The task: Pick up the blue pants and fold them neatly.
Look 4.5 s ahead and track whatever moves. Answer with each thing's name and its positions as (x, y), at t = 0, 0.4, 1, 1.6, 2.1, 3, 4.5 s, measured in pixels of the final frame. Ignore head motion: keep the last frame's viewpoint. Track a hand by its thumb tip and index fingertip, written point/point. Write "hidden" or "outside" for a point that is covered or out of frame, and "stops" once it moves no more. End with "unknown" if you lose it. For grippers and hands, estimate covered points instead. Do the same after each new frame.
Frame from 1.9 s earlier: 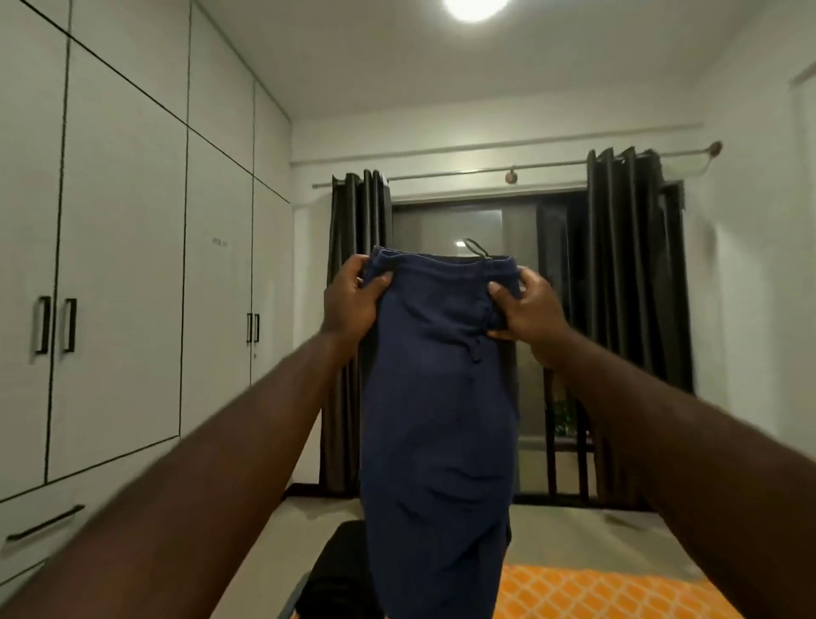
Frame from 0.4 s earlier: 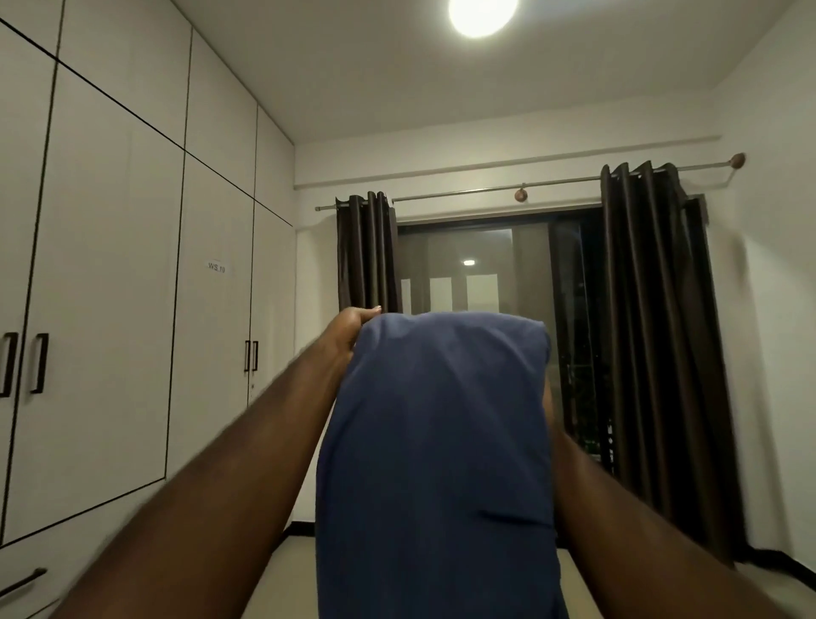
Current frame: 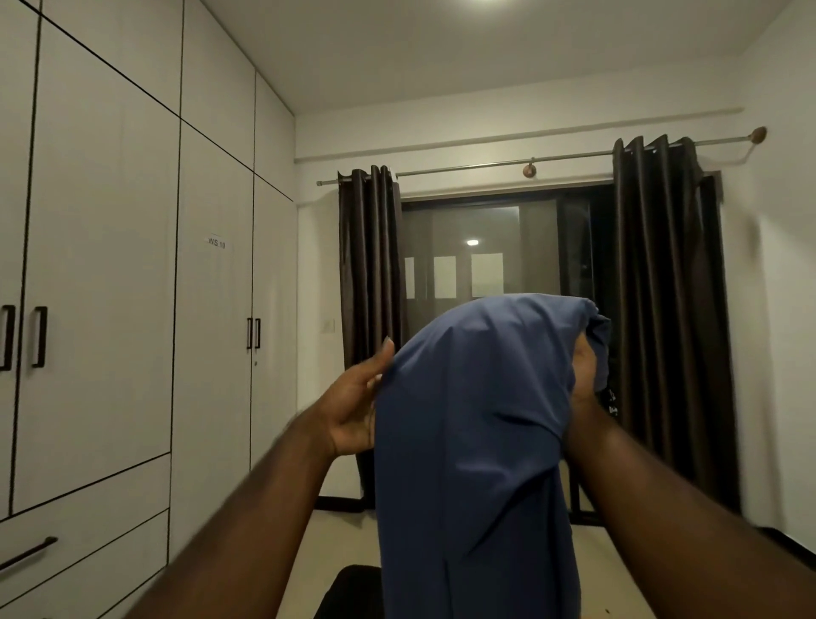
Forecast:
blue pants: (478, 453) (479, 494) (469, 496) (446, 522) (412, 541) (463, 603) (483, 572)
left hand: (397, 345)/(426, 376) (428, 377)/(433, 376) (426, 356)/(423, 351) (408, 370)/(398, 360) (434, 368)/(390, 309) (420, 445)/(417, 424) (438, 446)/(439, 447)

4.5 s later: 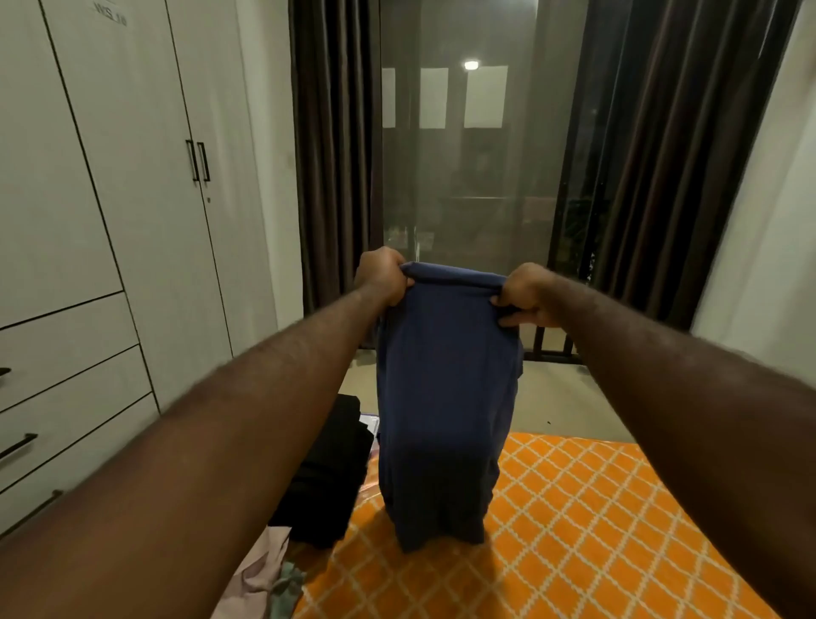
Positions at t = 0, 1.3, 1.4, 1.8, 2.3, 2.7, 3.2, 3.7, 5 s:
blue pants: (446, 402) outside outside outside outside (435, 610) outside outside outside
left hand: (406, 277)/(406, 279) outside outside outside outside outside outside outside outside
right hand: (498, 304)/(498, 301) outside outside outside outside outside outside outside outside

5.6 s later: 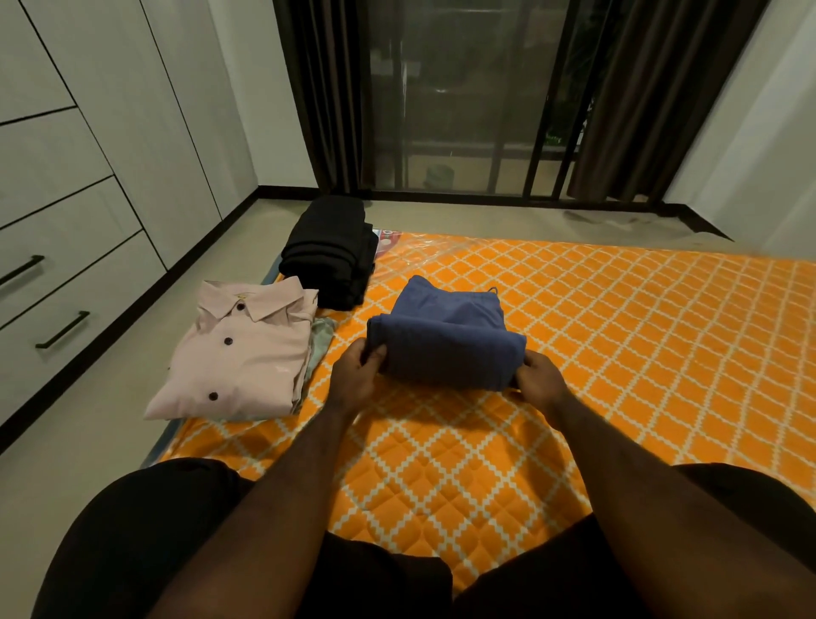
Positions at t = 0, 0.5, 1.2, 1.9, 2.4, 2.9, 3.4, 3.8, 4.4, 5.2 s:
blue pants: (446, 340) (449, 362) (451, 366) (447, 357) (449, 383) (443, 390) (442, 381) (437, 412) (424, 346) (387, 228)
left hand: (382, 347)/(384, 345) (393, 365)/(373, 356) (381, 392)/(395, 347) (387, 351)/(387, 346) (384, 344)/(370, 344) (429, 372)/(422, 347) (423, 374)/(401, 356) (421, 367)/(406, 400) (419, 347)/(408, 330) (358, 209)/(340, 215)
right hand: (515, 365)/(504, 370) (517, 371)/(533, 375) (521, 410)/(512, 361) (504, 348)/(500, 364) (517, 349)/(525, 342) (444, 374)/(449, 349) (443, 381)/(464, 364) (449, 371)/(471, 398) (445, 323)/(422, 337) (393, 212)/(387, 228)

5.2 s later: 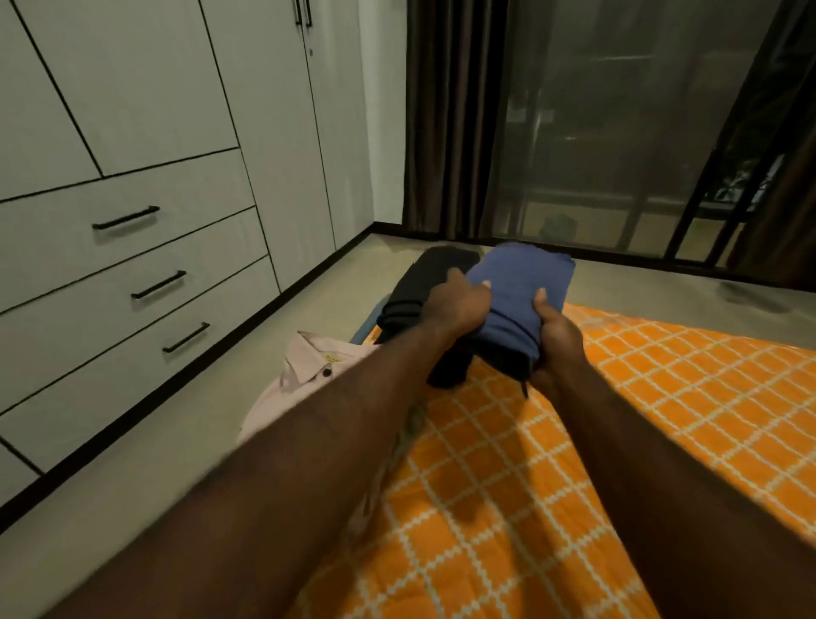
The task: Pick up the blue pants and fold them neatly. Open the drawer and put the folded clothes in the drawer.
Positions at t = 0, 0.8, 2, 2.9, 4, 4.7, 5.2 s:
blue pants: (516, 304) (445, 280) (444, 271) stops
left hand: (484, 277)/(459, 279) (415, 260)/(402, 272) (345, 372)/(412, 404) outside/(225, 413) (109, 259)/(163, 285) outside outside
right hand: (529, 286)/(514, 301) (463, 262)/(463, 292) (790, 479)/(594, 470) (491, 409)/(340, 436) (215, 252)/(185, 284) outside outside

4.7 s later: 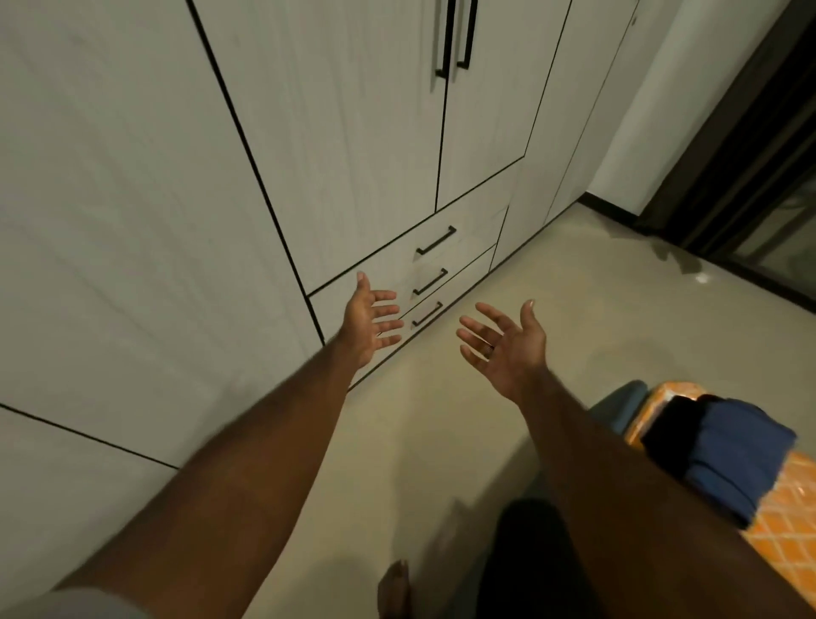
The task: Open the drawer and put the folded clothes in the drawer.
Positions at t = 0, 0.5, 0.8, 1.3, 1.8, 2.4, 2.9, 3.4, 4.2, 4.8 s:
white drawer with black handle: (431, 245) (431, 245) (431, 245) (431, 245) (435, 237) (429, 244) (433, 244) (450, 244) (467, 270) (479, 281)
left hand: (363, 275)/(397, 298) (305, 232)/(352, 262) (350, 224)/(377, 258) (415, 249)/(402, 240) (425, 242)/(412, 234) (419, 247)/(411, 243) (415, 271)/(411, 268) (436, 304)/(423, 299) (455, 364)/(438, 344) (486, 393)/(469, 373)
right hand: (529, 301)/(478, 309) (485, 255)/(435, 268) (482, 230)/(439, 246) (446, 200)/(435, 226) (417, 250)/(419, 249) (413, 261)/(416, 260) (430, 278)/(427, 265) (451, 266)/(453, 269) (479, 358)/(459, 320) (509, 392)/(490, 347)

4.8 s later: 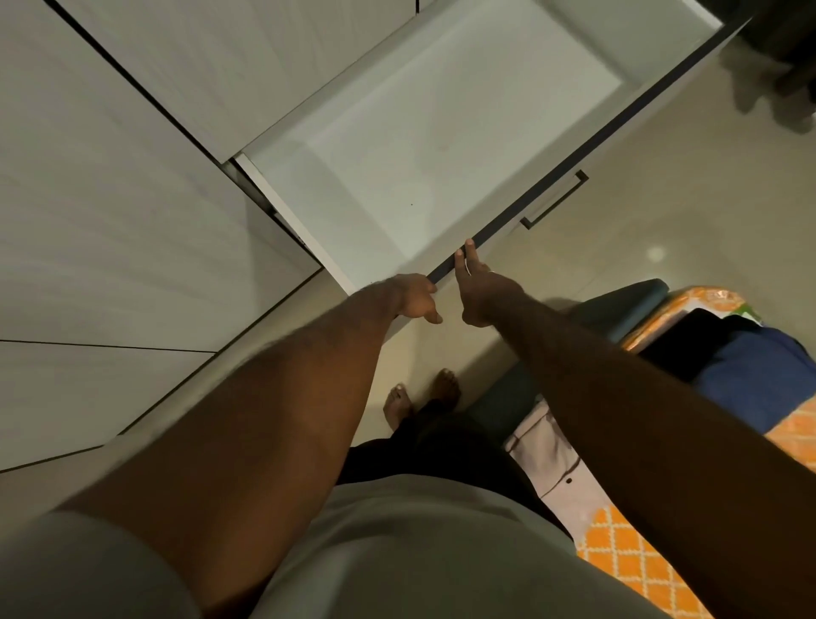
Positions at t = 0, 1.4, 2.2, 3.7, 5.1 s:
folded shirt stack with pink shirt on top: (556, 470) (556, 470) (576, 462) (612, 466) (361, 179)
white drawer with black handle: (465, 147) (459, 204) stops
left hand: (441, 318)/(430, 283) (529, 354)/(516, 349) (562, 462)/(537, 435) (568, 360)/(575, 401) unknown
right hand: (475, 313)/(462, 251) (557, 379)/(566, 366) (589, 481)/(603, 488) (639, 502)/(612, 472) (375, 198)/(394, 193)

